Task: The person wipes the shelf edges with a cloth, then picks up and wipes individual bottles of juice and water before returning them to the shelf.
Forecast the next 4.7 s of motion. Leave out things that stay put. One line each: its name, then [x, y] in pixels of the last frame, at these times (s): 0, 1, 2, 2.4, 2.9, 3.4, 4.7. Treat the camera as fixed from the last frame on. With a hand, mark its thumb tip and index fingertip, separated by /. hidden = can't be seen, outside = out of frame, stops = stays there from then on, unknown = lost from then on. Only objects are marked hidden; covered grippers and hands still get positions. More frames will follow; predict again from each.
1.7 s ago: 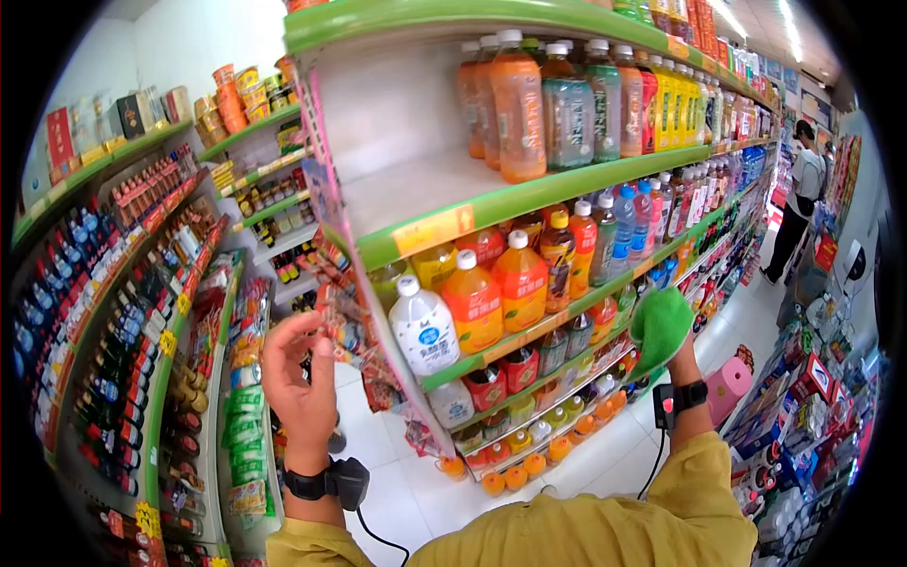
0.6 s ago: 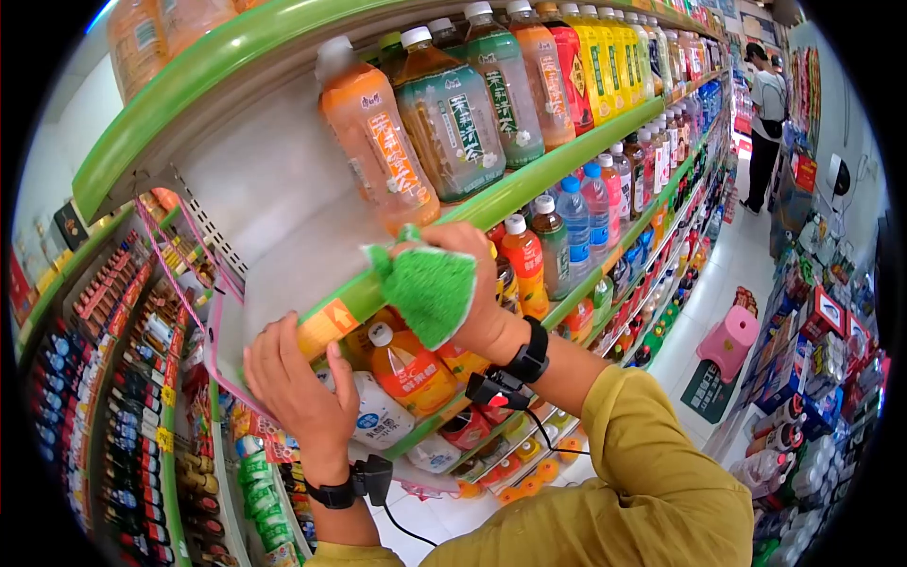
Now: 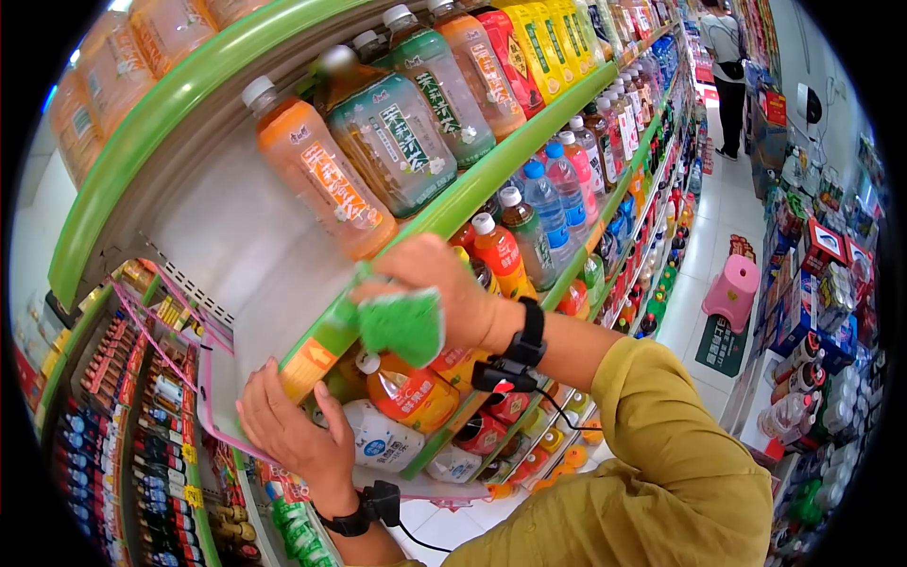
green cleaning cloth: [400, 322] [542, 169] [265, 322] [262, 333] [251, 357] [256, 330] [263, 339]
left hand: [314, 387]/[270, 362] [277, 468]/[248, 457] [283, 446]/[252, 433] [289, 443]/[260, 428] [293, 448]/[244, 423] [289, 445]/[248, 421] [306, 469]/[250, 451]
right hand: [380, 322]/[358, 299] [524, 158]/[527, 129] [282, 335]/[266, 318] [255, 406]/[268, 378] [270, 377]/[259, 379] [257, 358]/[244, 352] [250, 354]/[239, 343]

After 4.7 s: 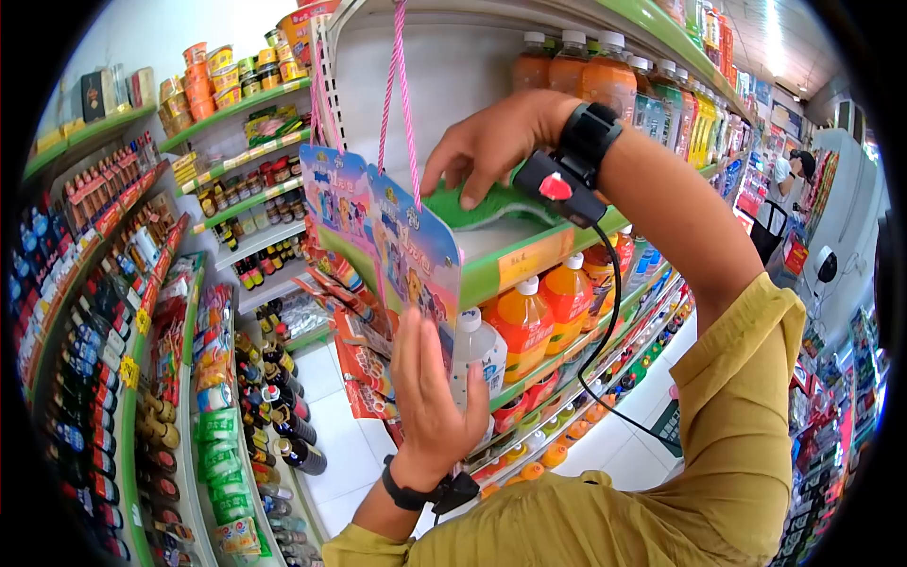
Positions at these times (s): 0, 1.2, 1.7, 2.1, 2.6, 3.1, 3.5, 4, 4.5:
green cleaning cloth: [485, 207] [698, 301] [583, 404] [588, 395] [637, 393] [642, 375] [626, 360] [649, 324] [625, 240]
left hand: [469, 367]/[426, 320] [423, 437]/[431, 432] [560, 450]/[547, 389] [574, 402]/[564, 380] [597, 413]/[595, 393] [520, 378]/[509, 349] [509, 378]/[495, 338] [505, 386]/[493, 348] [548, 391]/[559, 356]
right hand: [466, 212]/[423, 200] [754, 294]/[742, 252] [608, 393]/[588, 356] [617, 419]/[590, 357] [648, 401]/[636, 361] [654, 368]/[639, 353] [645, 351]/[625, 336] [667, 325]/[654, 307] [618, 265]/[635, 221]

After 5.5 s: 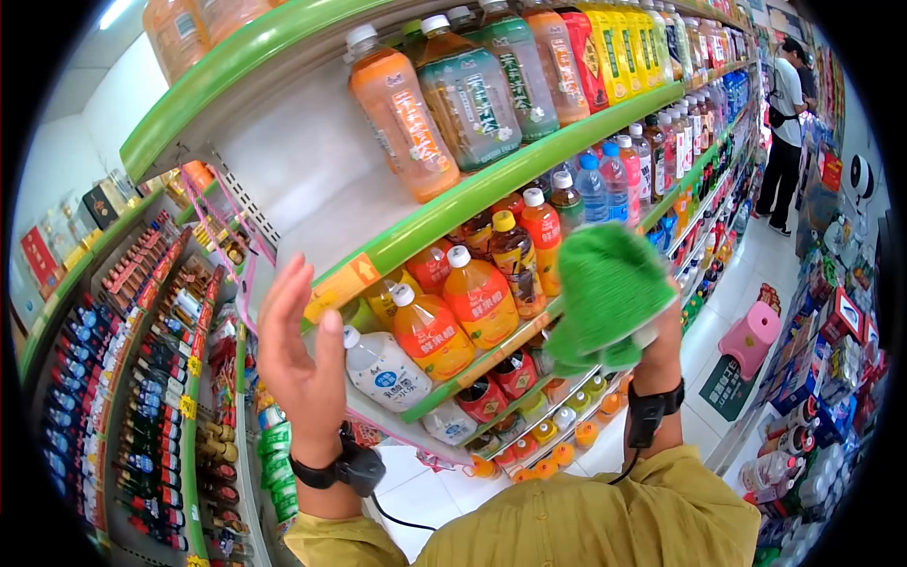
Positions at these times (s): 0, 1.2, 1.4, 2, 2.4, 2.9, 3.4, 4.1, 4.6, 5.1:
green cleaning cloth: [607, 295] [752, 312] [759, 329] [800, 406] [796, 423] [807, 430] [803, 456] [783, 458] [797, 487] [805, 415]
left hand: [329, 313]/[304, 270] [438, 204]/[389, 177] [434, 204]/[382, 180] [438, 213]/[393, 177] [467, 213]/[405, 181] [413, 197]/[384, 161] [412, 188]/[384, 163] [441, 200]/[396, 177] [441, 201]/[396, 176] [407, 210]/[376, 186]
right hand: [647, 273]/[620, 243] [775, 305]/[765, 290] [782, 324]/[772, 310] [822, 408]/[816, 392] [821, 424]/[816, 405] [831, 432]/[827, 413] [826, 460]/[826, 440] [805, 462]/[804, 441] [815, 493]/[816, 475] [825, 414]/[820, 399]

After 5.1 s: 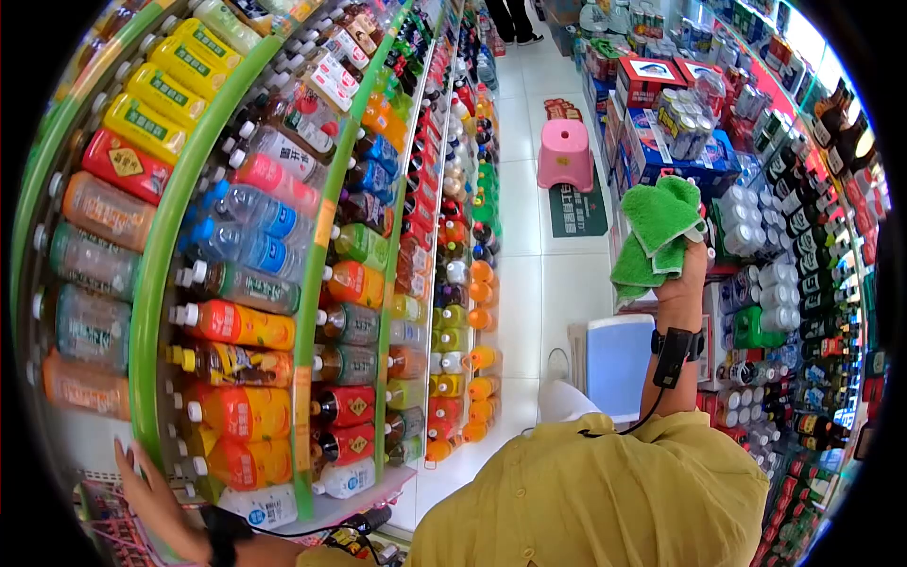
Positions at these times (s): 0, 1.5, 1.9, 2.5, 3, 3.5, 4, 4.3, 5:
green cleaning cloth: [656, 234] [543, 65] [549, 38] [558, 23] outside [493, 5] outside outside [458, 3]
left hand: [133, 445]/[116, 437] [442, 213]/[444, 216] [435, 167]/[435, 166] [421, 43]/[415, 35] [400, 24]/[395, 22] [403, 28]/[400, 27] [404, 0]/[399, 1] stops
right hand: [687, 216]/[667, 202] [554, 47]/[546, 51] [560, 23]/[553, 27] [566, 12]/[560, 16] outside outside outside outside outside

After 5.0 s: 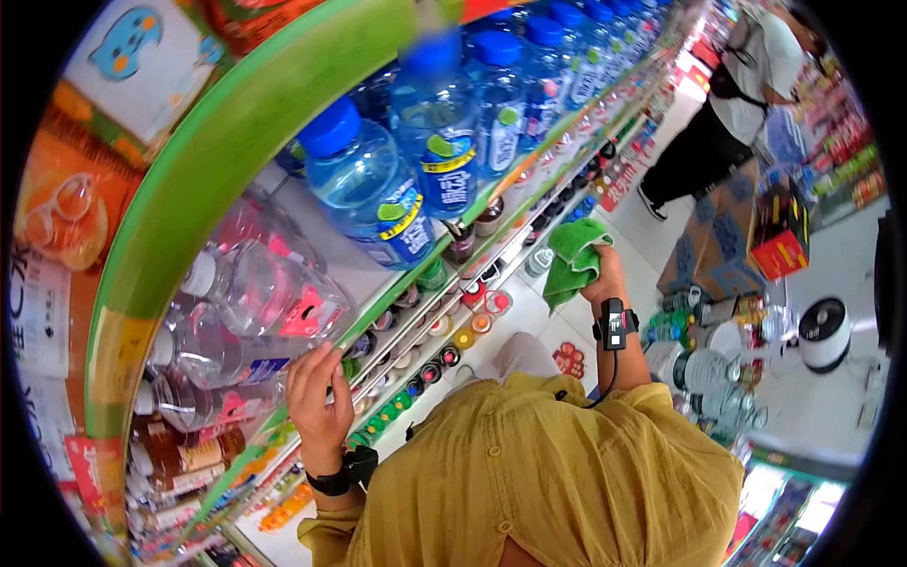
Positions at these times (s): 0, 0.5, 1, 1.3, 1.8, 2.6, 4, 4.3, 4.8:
green cleaning cloth: [572, 259] [565, 220] [557, 209] [566, 188] [360, 226] [413, 268] [327, 211] [331, 205] [343, 204]
large blue drink bottle with lime label: [370, 191] [370, 191] [370, 191] [365, 189] [354, 134] [370, 167] [378, 196] [384, 200] [375, 168]
left hand: [333, 368]/[335, 355] [431, 369]/[423, 360] [423, 278]/[338, 272] [435, 225]/[322, 237] [422, 225]/[366, 203] [417, 235]/[342, 226] [426, 224]/[342, 228] [430, 223]/[355, 228] [427, 225]/[365, 226]
right hand: [593, 235]/[580, 229] [566, 199]/[553, 202] [569, 197]/[539, 189] [578, 191]/[546, 160] [403, 237]/[336, 238] [434, 286]/[413, 285] [336, 233]/[278, 212] [337, 219]/[287, 192] [341, 236]/[303, 219]

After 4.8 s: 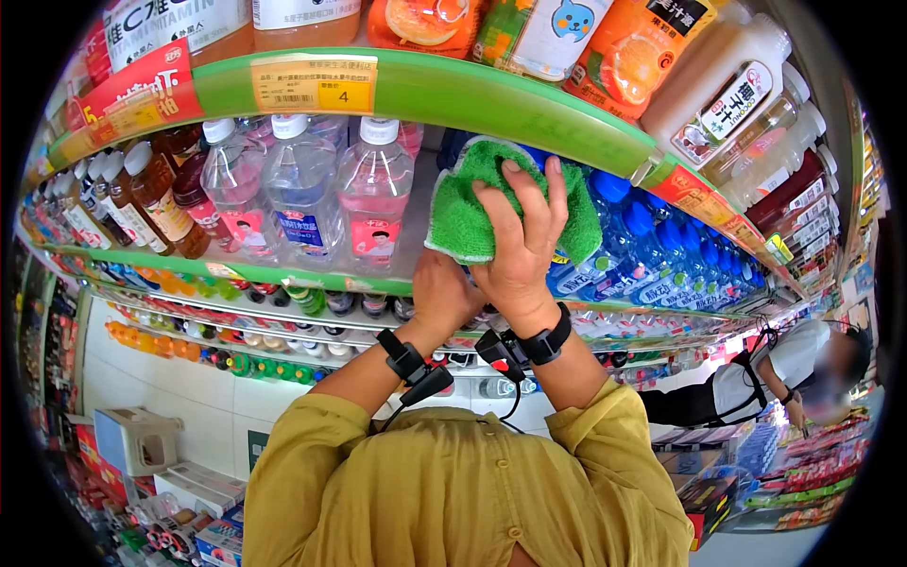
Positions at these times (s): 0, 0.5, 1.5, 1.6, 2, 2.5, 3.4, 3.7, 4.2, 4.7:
green cleaning cloth: [499, 206] [503, 249] [532, 230] [522, 217] [509, 243] [494, 276] [478, 231] [474, 276] [525, 328] [583, 321]
large blue drink bottle with lime label: [499, 210] [498, 195] [470, 210] [466, 211] [477, 204] [477, 208] [483, 193] [477, 202] [478, 209] [465, 205]
left hand: [490, 276]/[457, 234] [489, 270]/[476, 227] [482, 264]/[434, 205] [478, 265]/[435, 205] [467, 273]/[429, 206] [482, 268]/[436, 207] [481, 266]/[472, 223] [456, 260]/[462, 242] [483, 285]/[447, 222] [471, 269]/[435, 206]
right hand: [469, 220]/[478, 186] [481, 278]/[476, 243] [506, 233]/[562, 192] [499, 224]/[551, 183] [479, 260]/[531, 224] [476, 301]/[503, 255] [475, 262]/[466, 223] [468, 305]/[467, 271] [524, 345]/[536, 298] [587, 331]/[596, 293]

